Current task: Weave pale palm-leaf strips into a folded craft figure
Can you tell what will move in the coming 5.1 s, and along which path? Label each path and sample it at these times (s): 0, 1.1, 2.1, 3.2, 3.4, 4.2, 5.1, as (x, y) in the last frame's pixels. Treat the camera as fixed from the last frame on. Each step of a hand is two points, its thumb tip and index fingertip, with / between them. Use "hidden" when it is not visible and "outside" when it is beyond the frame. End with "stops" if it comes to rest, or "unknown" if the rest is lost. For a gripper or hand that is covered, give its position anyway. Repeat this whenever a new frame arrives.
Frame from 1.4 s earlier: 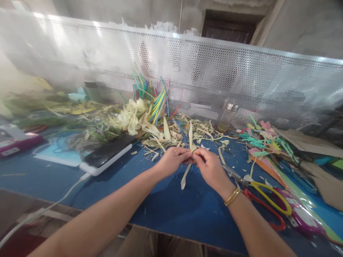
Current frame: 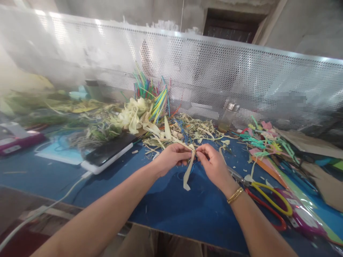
pale woven palm-leaf strips: (193, 151) (190, 148) (186, 145) (193, 146) (196, 147) (200, 141) (191, 145)
left hand: (195, 155)/(195, 157) (191, 146)/(188, 156) (186, 144)/(186, 150) (194, 150)/(193, 148) (193, 148)/(194, 150) (188, 157)/(191, 158) (190, 145)/(190, 149)
right hand: (198, 154)/(197, 153) (197, 153)/(199, 152) (191, 155)/(192, 160) (193, 154)/(191, 156) (193, 155)/(193, 156) (207, 147)/(207, 149) (195, 155)/(194, 155)

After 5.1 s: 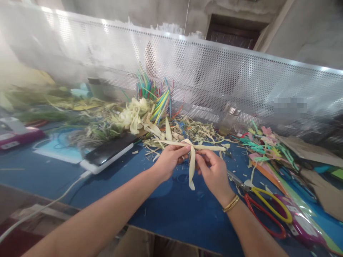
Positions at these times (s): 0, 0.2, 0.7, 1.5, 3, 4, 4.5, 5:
pale woven palm-leaf strips: (192, 148) (192, 147) (199, 161) (196, 156) (168, 139) (170, 142) stops
left hand: (192, 147)/(191, 152) (194, 147)/(191, 153) (202, 168)/(202, 171) (201, 158)/(199, 160) (174, 138)/(171, 143) (171, 143)/(170, 141) (173, 144)/(174, 144) (172, 141)/(169, 146)
right hand: (197, 158)/(195, 158) (209, 155)/(206, 162) (200, 154)/(199, 158) (202, 153)/(200, 155) (182, 148)/(182, 144) (175, 143)/(173, 143) (175, 143)/(180, 144) (176, 147)/(176, 146)

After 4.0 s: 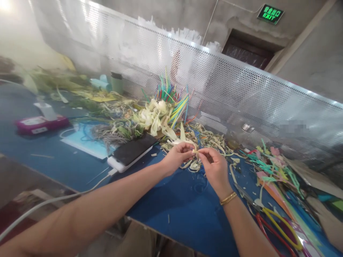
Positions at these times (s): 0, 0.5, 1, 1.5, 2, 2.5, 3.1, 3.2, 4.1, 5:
left hand: (198, 153)/(194, 150) (203, 156)/(200, 155) (200, 152)/(194, 155) (198, 151)/(192, 156) (198, 153)/(193, 155) (199, 155)/(198, 157) (200, 155)/(197, 157) (199, 153)/(197, 156) (195, 149)/(190, 151) (195, 162)/(190, 164)
right hand: (202, 154)/(198, 154) (201, 154)/(204, 155) (201, 157)/(200, 157) (199, 160)/(198, 157) (198, 161)/(193, 158) (200, 156)/(199, 156) (200, 156)/(198, 157) (200, 155)/(195, 155) (196, 158)/(196, 157) (195, 161)/(196, 159)

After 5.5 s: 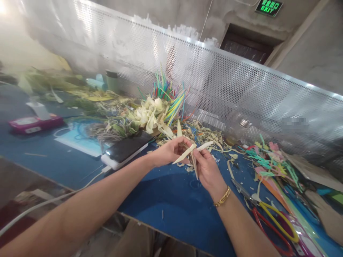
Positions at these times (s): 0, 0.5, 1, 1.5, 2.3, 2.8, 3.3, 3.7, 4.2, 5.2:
pale woven palm-leaf strips: (193, 148) (193, 148) (193, 147) (194, 147) (182, 138) (183, 141) (189, 146) (188, 148) (189, 149) (192, 148)
left hand: (190, 163)/(191, 149) (193, 158)/(192, 149) (192, 160)/(194, 148) (193, 153)/(195, 153) (184, 139)/(182, 140) (185, 142)/(181, 142) (190, 148)/(188, 147) (190, 148)/(185, 149) (191, 149)/(190, 151) (195, 152)/(190, 151)
right hand: (195, 150)/(193, 150) (196, 150)/(194, 148) (196, 149)/(195, 150) (195, 150)/(195, 150) (190, 155)/(189, 153) (197, 154)/(194, 150) (191, 153)/(190, 159) (192, 155)/(190, 153) (189, 155)/(190, 162) (194, 150)/(194, 156)

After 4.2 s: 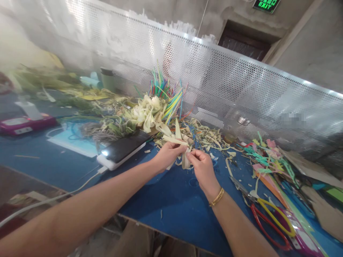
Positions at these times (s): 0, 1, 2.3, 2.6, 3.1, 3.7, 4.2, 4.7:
pale woven palm-leaf strips: (188, 148) (190, 147) (192, 155) (193, 155) (187, 147) (186, 147) (184, 144) (187, 148)
left hand: (189, 148)/(188, 150) (193, 151)/(189, 150) (190, 155)/(191, 160) (192, 158)/(193, 159) (186, 152)/(190, 153) (189, 148)/(184, 153) (186, 144)/(185, 146) (188, 154)/(193, 150)
right hand: (187, 154)/(188, 161) (192, 149)/(193, 154) (218, 141)/(220, 145) (219, 141)/(220, 145) (210, 142)/(208, 143) (196, 152)/(194, 152) (199, 151)/(197, 153) (188, 156)/(187, 149)

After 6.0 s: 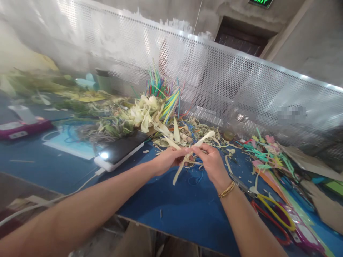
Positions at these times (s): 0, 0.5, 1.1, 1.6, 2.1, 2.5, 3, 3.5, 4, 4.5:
pale woven palm-leaf strips: (189, 151) (190, 157) (184, 145) (183, 145) (180, 142) (184, 146) (184, 148) (184, 149) (187, 152) (186, 157)
left hand: (191, 150)/(194, 156) (193, 153)/(193, 161) (188, 148)/(186, 151) (185, 144)/(183, 146) (183, 142)/(180, 146) (188, 148)/(187, 146) (189, 151)/(188, 152) (188, 152)/(189, 151) (189, 153)/(189, 158) (190, 159)/(190, 162)
right hand: (194, 148)/(191, 151) (199, 144)/(198, 149) (186, 157)/(189, 167) (185, 164)/(189, 172) (187, 166)/(191, 172) (186, 165)/(191, 172) (190, 153)/(190, 156) (193, 151)/(191, 154) (189, 152)/(187, 154) (192, 149)/(191, 152)

